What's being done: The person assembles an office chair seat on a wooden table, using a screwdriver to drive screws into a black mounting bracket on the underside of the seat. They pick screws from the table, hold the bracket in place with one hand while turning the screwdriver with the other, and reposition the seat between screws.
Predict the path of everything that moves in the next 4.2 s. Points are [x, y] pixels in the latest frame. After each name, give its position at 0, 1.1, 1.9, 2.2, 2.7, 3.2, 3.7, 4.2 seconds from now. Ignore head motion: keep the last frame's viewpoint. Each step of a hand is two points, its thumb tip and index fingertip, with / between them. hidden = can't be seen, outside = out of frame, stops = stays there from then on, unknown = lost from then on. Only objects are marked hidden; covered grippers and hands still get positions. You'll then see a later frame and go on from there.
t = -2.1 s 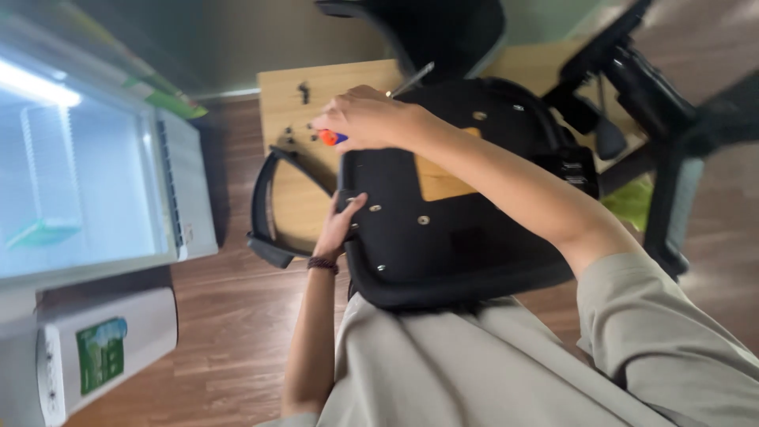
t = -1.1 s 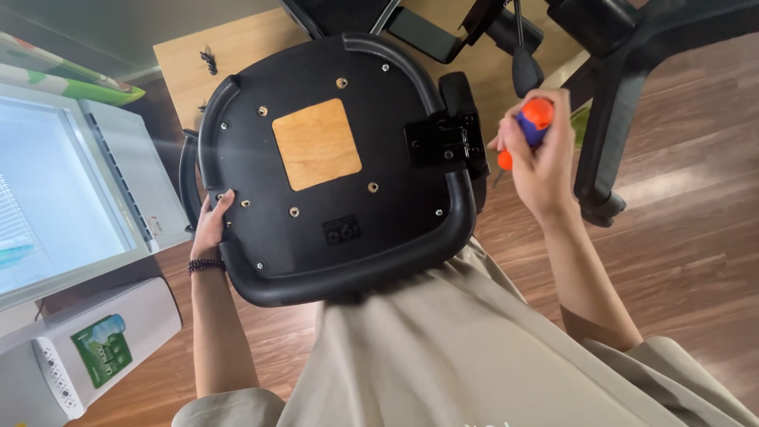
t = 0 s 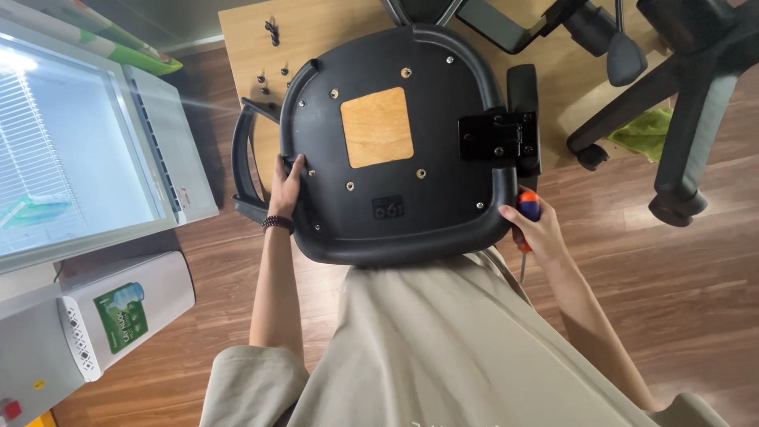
orange and blue screwdriver: [527, 218] [595, 159] [559, 157] [544, 158] [545, 132] [530, 135] [531, 134] [529, 145]
black chair seat: [394, 147] [389, 156] [393, 165] stops
black armrest with mounting bracket: [508, 134] [493, 138] [516, 182] stops
left hand: [302, 156]/[282, 150] [397, 150]/[386, 123] [487, 177]/[479, 137] [483, 183]/[483, 139] [481, 173]/[489, 153] [488, 165]/[486, 149] [484, 159]/[478, 151] [482, 161]/[477, 149]
right hand: [503, 207]/[506, 196] [576, 148]/[573, 132] [531, 173]/[553, 143] [517, 176]/[538, 145] [518, 143]/[543, 119] [501, 151]/[528, 120] [501, 147]/[529, 118] [501, 156]/[527, 129]

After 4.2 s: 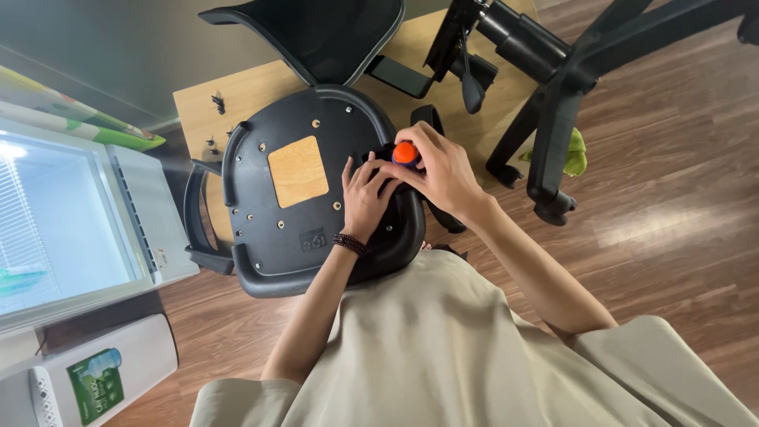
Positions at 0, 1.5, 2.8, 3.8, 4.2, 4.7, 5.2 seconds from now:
left hand: [398, 180]/[393, 170] [399, 185]/[376, 150] [402, 188]/[377, 152] stops
right hand: [384, 168]/[402, 143] [388, 174]/[390, 146] [405, 167]/[399, 141] [398, 169]/[396, 131] [391, 176]/[400, 152] [399, 178]/[396, 149] [398, 172]/[391, 138]

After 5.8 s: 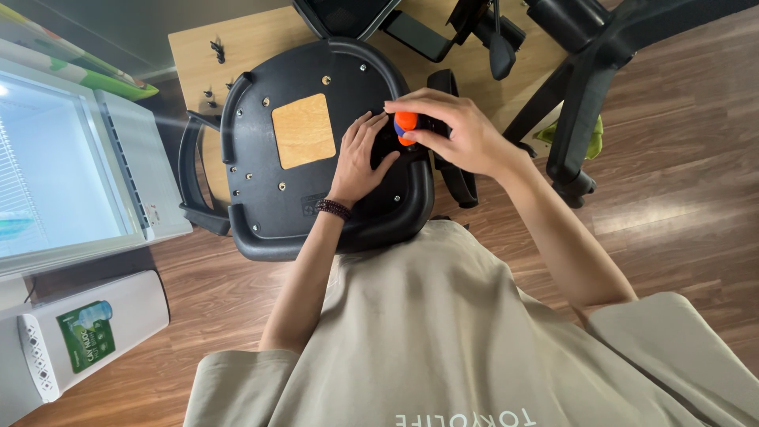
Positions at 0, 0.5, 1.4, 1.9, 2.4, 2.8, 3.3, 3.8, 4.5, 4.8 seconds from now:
orange and blue screwdriver: [406, 126] [418, 119] [413, 120] [411, 123] [418, 118] [426, 110] [431, 104] [430, 102] [437, 99] [436, 117]
black chair seat: [325, 149] [325, 149] [325, 149] [325, 149] [325, 149] [326, 151] [328, 151] [333, 158] [340, 151] [338, 152]
black armrest with mounting bracket: [444, 142] [444, 142] [444, 142] [444, 142] [444, 142] [429, 136] [429, 135] [432, 136] [433, 132] [430, 129]
left hand: [397, 154]/[384, 115] [396, 153]/[388, 119] [399, 154]/[389, 119] [404, 156]/[394, 117] [326, 126]/[302, 99] [230, 160]/[225, 169] [222, 138]/[235, 170] [232, 147]/[243, 177] [237, 144]/[255, 177] [237, 146]/[254, 176]
right hand: [405, 142]/[388, 106] [413, 130]/[408, 88] [402, 139]/[395, 103] [408, 135]/[398, 101] [415, 127]/[414, 84] [424, 118]/[424, 81] [432, 114]/[433, 75] [431, 108]/[431, 70] [444, 102]/[442, 69] [433, 120]/[442, 93]

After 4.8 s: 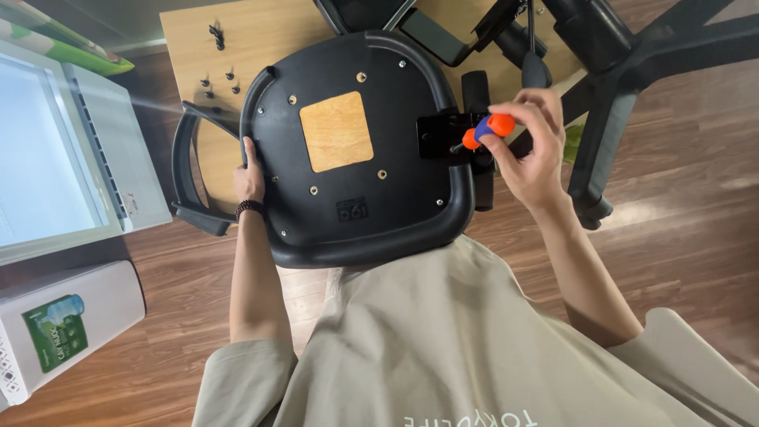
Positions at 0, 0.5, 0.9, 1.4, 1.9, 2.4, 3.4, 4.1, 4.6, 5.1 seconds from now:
orange and blue screwdriver: [486, 130] [482, 132] [480, 133] [475, 135] [480, 130] [473, 129] [470, 124] [474, 130] [460, 134] [450, 122]
black armrest with mounting bracket: [463, 136] [462, 136] [462, 137] [462, 140] [463, 138] [483, 132] [483, 132] [483, 132] [483, 132] [489, 126]
left hand: [249, 139]/[262, 171] [251, 136]/[258, 167] [251, 138]/[264, 171] [251, 137]/[257, 169] [259, 147]/[244, 162] [402, 152]/[396, 117] [439, 157]/[434, 117] [481, 149]/[483, 106] [464, 153]/[490, 104] [464, 141]/[462, 109]
right hand: [481, 133]/[496, 107] [465, 138]/[485, 113] [467, 144]/[475, 110] [472, 143]/[486, 103] [469, 138]/[484, 108] [458, 140]/[471, 115] [470, 132]/[468, 93] [513, 133]/[507, 129] [462, 174]/[451, 167] [480, 170]/[498, 158]

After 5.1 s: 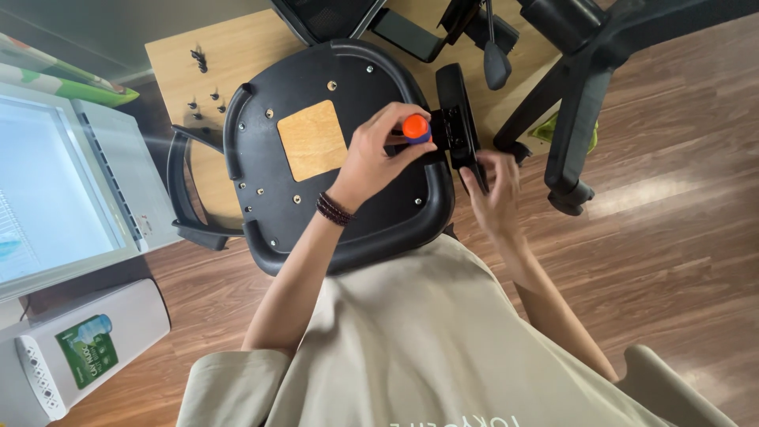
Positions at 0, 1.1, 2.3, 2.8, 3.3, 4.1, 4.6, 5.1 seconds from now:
orange and blue screwdriver: [415, 129] [405, 125] [418, 150] [431, 140] [424, 137] [433, 148] [429, 134] [419, 135]
left hand: [433, 147]/[426, 115] [416, 136]/[408, 105] [427, 168]/[430, 125] [442, 158]/[445, 112] [449, 146]/[430, 108] [425, 160]/[451, 127] [438, 148]/[449, 108] [440, 146]/[424, 113]
right hand: [462, 170]/[481, 155] [460, 100]/[436, 122] [440, 102]/[429, 120] [444, 101]/[424, 115] [442, 104]/[423, 116] [440, 103]/[427, 122] [449, 102]/[426, 117] [447, 106]/[433, 126]

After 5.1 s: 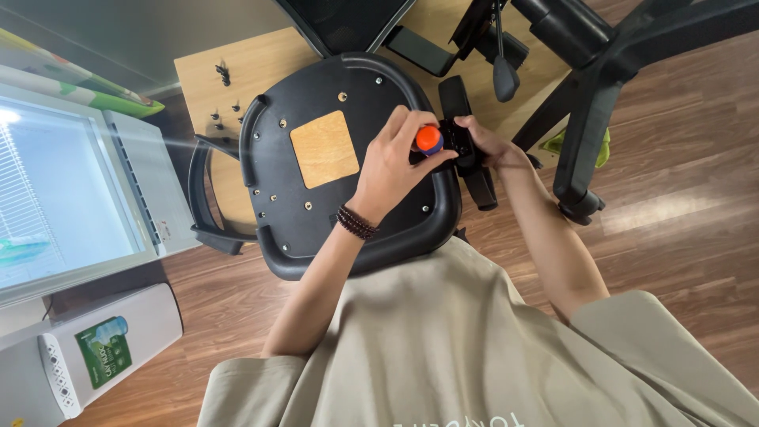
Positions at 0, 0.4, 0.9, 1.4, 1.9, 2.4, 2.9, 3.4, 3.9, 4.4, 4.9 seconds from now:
orange and blue screwdriver: [429, 141] [426, 141] [434, 142] [434, 142] [424, 132] [436, 135] [425, 141] [429, 144] [422, 144] [414, 142] [418, 127]
left hand: [450, 152]/[434, 120] [434, 160]/[437, 115] [440, 161]/[442, 117] [448, 159]/[445, 119] [438, 144]/[435, 89] [451, 145]/[441, 107] [449, 146]/[440, 102] [452, 150]/[441, 107] [444, 151]/[419, 124] [441, 150]/[412, 118] [436, 137]/[420, 102]

